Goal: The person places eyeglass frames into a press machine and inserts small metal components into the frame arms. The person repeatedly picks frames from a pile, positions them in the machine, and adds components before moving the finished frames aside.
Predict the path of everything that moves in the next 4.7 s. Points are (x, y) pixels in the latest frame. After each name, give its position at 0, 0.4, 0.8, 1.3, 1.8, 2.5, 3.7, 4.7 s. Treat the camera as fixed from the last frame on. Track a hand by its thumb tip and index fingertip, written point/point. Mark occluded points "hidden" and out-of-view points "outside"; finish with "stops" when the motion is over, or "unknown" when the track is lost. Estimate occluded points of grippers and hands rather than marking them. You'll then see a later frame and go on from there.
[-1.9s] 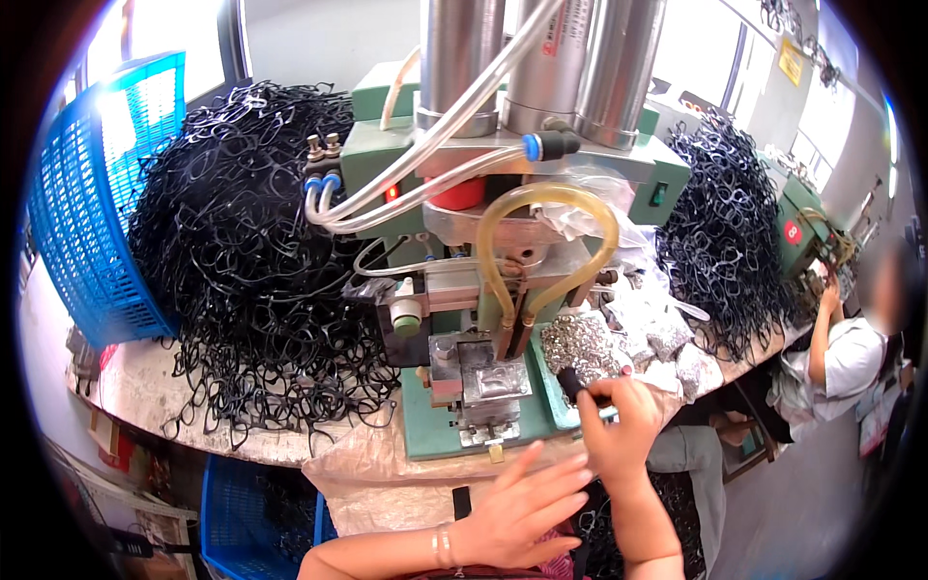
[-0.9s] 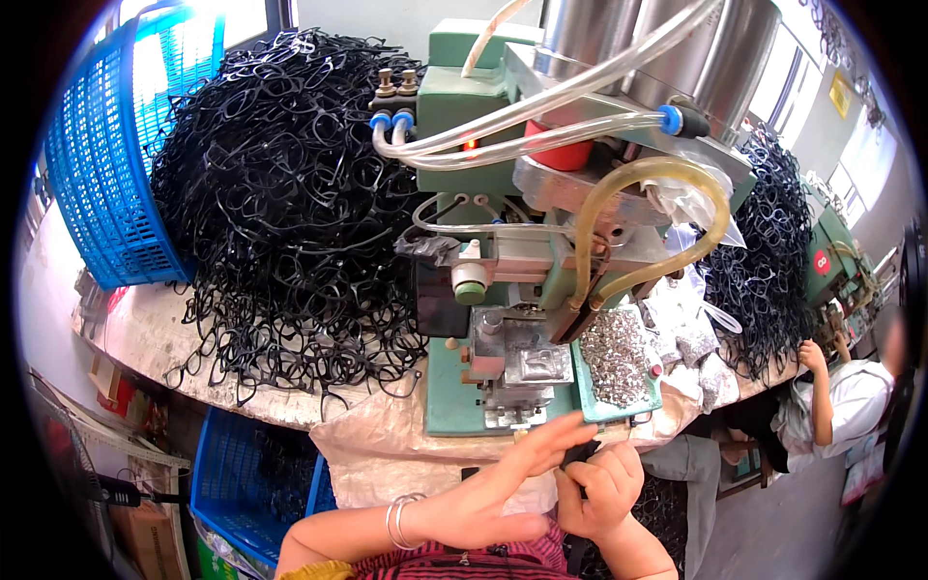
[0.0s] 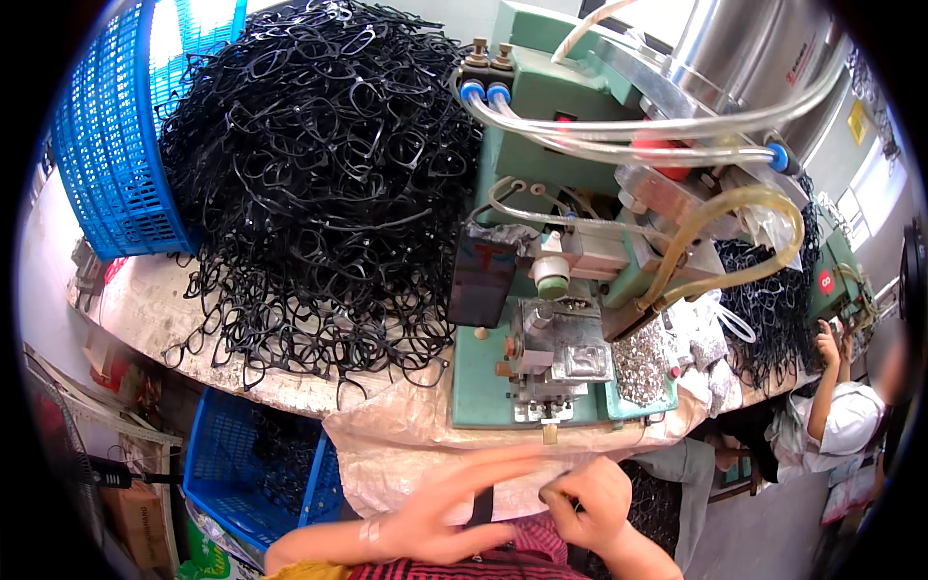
dark blue plastic basket: (261, 471) (263, 468) (280, 459) stops
black smartphone: (480, 283) (480, 283) (480, 283) (480, 283) (470, 287) (473, 299) (469, 303) (496, 305)
left hand: (505, 520)/(515, 447) (319, 500)/(301, 487) (348, 495)/(340, 490) (318, 495)/(311, 493) (463, 310)/(441, 278) (413, 330)/(410, 318) (449, 326)/(431, 309) (514, 448)/(530, 439)
right hand: (548, 487)/(555, 487) (598, 459)/(606, 440) (619, 457)/(622, 445) (642, 404)/(648, 390) (636, 369)/(642, 367) (587, 525)/(587, 525) (559, 514)/(562, 516) (583, 505)/(583, 505)

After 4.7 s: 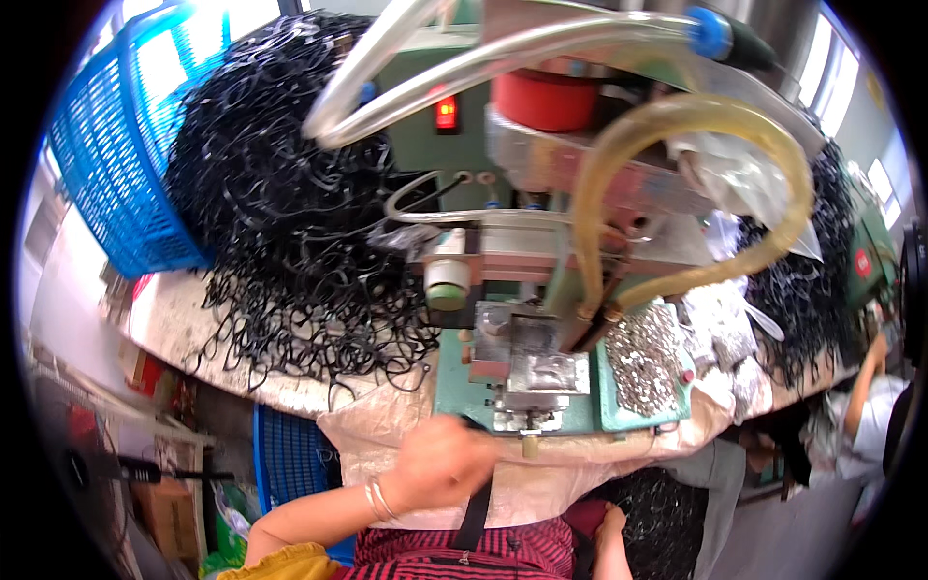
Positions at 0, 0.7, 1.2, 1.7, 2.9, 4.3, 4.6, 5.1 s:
gray sack of black eyeglass frames: (670, 515) (670, 515) (672, 530) (686, 529) (676, 528) (654, 522) (661, 526) (659, 518)
beige woven plastic sheet: (508, 478) (508, 478) (508, 478) (508, 478) (508, 478) (508, 478) (652, 443) (690, 456)
left hand: (482, 456)/(493, 448) (569, 541)/(583, 532) (551, 556)/(559, 532) (564, 550)/(566, 531) (558, 495)/(552, 491) (558, 489)/(553, 475) (547, 458)/(543, 447) (574, 463)/(571, 460)
right hand: (606, 501)/(607, 500) (566, 532)/(570, 523) (545, 557)/(545, 551) (566, 539)/(565, 537) outside outside (601, 486)/(587, 493) (601, 470)/(595, 471)

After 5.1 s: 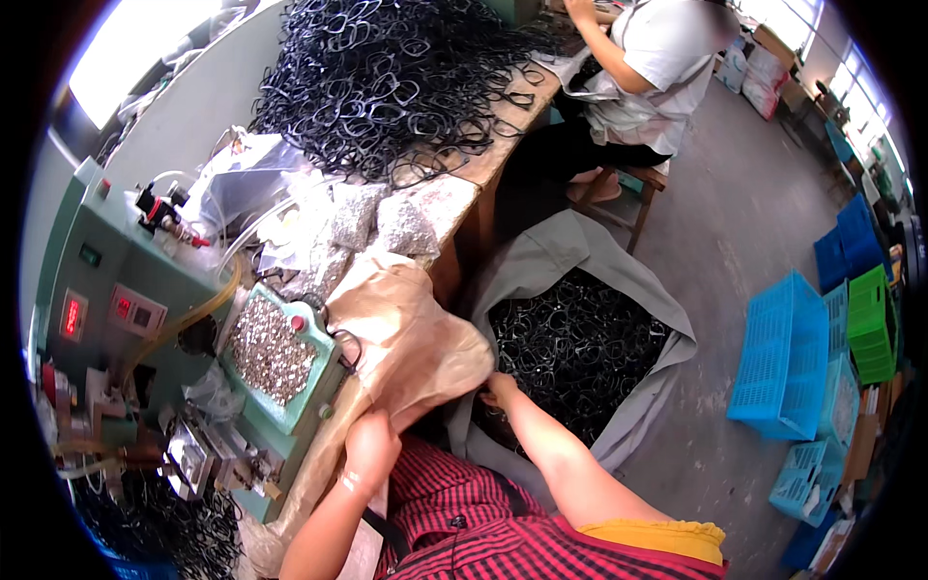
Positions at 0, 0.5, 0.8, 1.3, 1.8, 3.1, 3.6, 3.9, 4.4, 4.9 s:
gray sack of black eyeglass frames: (574, 348) (574, 338) (569, 340) (573, 352) (564, 338) (558, 310) (560, 358) (563, 365) (570, 353) (570, 353)
left hand: (388, 429)/(386, 428) (508, 431)/(499, 412) (468, 398)/(467, 404) (455, 374)/(449, 386) (463, 315)/(472, 330) (479, 298)/(474, 290) (495, 312)/(483, 293) (518, 358)/(514, 340) (406, 495)/(404, 479) (344, 529)/(338, 516)
right hand: (479, 374)/(478, 378) (421, 349)/(420, 354) (452, 341)/(451, 346) (514, 274)/(519, 288) (488, 293)/(500, 309) (515, 235)/(525, 222) (600, 444)/(615, 421) (620, 466)/(636, 457) (597, 409)/(603, 390) (556, 415)/(557, 400)

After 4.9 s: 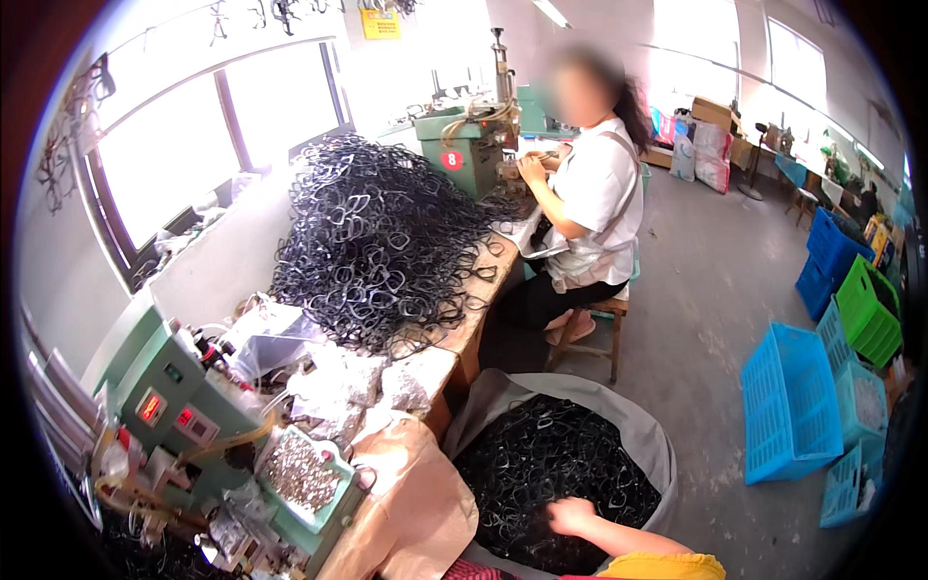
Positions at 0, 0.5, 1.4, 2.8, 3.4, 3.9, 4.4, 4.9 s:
left hand: outside outside/(293, 575) outside (283, 566)/(272, 560) (281, 577)/(278, 576) (299, 568)/(288, 568) unknown
right hand: (554, 524)/(555, 514) outside outside/(241, 553) outside (298, 541)/(246, 524) (307, 546)/(257, 528) outside outside

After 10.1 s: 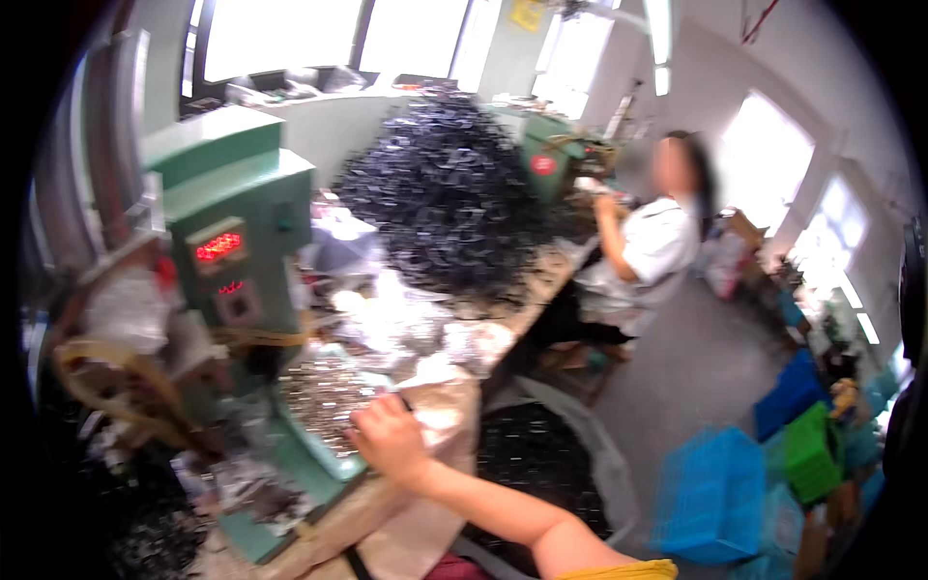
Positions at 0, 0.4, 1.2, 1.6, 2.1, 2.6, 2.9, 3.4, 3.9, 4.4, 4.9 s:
black eyeglass frame: hidden hidden hidden (173, 576) (273, 537) (275, 528) (280, 528) (280, 531) (280, 531) (280, 531) hidden
tiny metal hinge: hidden hidden hidden hidden hidden hidden hidden (333, 381) (389, 424) (248, 450) (234, 461)
right hand: (349, 431)/(358, 424) (338, 416)/(342, 413) (341, 406)/(338, 403) (323, 397)/(318, 389) (345, 413)/(338, 405) (352, 380)/(349, 374) (314, 420)/(305, 413) (342, 391)/(339, 383) (392, 432)/(390, 426) (255, 457)/(254, 412) (239, 471)/(240, 411)

